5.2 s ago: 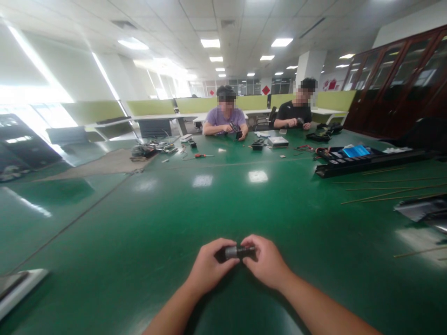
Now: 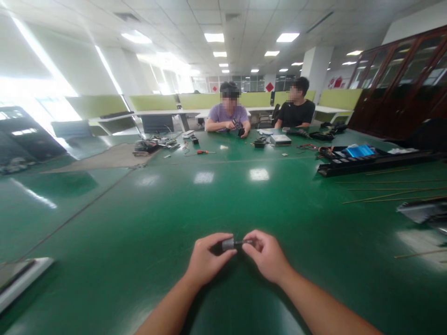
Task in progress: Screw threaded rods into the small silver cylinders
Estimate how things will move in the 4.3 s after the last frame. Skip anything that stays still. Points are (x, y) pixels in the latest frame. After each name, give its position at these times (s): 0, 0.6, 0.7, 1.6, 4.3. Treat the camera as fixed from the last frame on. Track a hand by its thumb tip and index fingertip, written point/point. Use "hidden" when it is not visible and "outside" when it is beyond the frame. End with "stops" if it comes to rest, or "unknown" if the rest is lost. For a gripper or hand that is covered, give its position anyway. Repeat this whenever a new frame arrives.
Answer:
left hand: (235, 250)/(233, 237) (233, 248)/(232, 236) (233, 248)/(231, 236) (232, 245)/(230, 234) (184, 279)/(179, 256)
right hand: (245, 247)/(244, 244) (246, 244)/(245, 243) (246, 244)/(245, 243) (247, 239)/(246, 239) (235, 260)/(232, 261)

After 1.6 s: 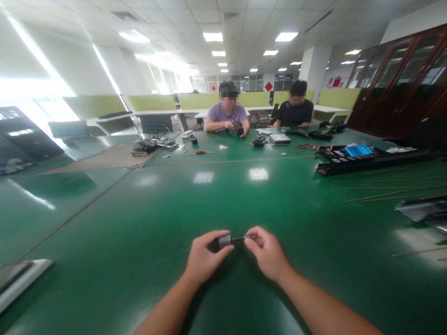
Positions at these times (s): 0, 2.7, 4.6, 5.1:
left hand: (231, 246)/(229, 234) (184, 280)/(178, 257) unknown
right hand: (247, 240)/(246, 239) (235, 260)/(232, 261) (227, 277)/(222, 279) (225, 278)/(222, 279)

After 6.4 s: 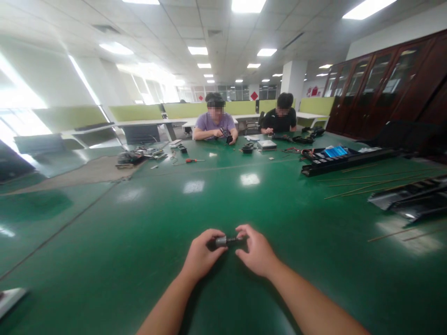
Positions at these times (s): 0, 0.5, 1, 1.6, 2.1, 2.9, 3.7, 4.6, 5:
small silver cylinder with threaded rod: (224, 241) (228, 242) (228, 242) (232, 245) (232, 247) (231, 245) stops
left hand: (225, 246)/(225, 238) (228, 247)/(228, 238) (230, 248)/(230, 240) (232, 252)/(233, 242) (233, 253)/(234, 243) (232, 251)/(231, 241) (232, 250)/(231, 241) stops
right hand: (240, 252)/(237, 230) (242, 248)/(237, 233) (241, 249)/(237, 237) (237, 250)/(235, 245) (238, 250)/(237, 247) (238, 248)/(236, 246) (239, 248)/(238, 246) stops

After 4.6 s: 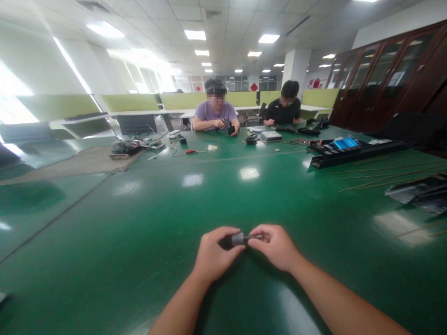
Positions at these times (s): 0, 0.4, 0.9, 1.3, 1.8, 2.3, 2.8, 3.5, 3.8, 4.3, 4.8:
right hand: (250, 242)/(249, 240) (251, 241)/(250, 239) (252, 239)/(251, 236) (252, 239)/(251, 236) (253, 238)/(252, 235) (254, 238)/(253, 235) (255, 237)/(254, 235) (256, 235)/(255, 233) stops

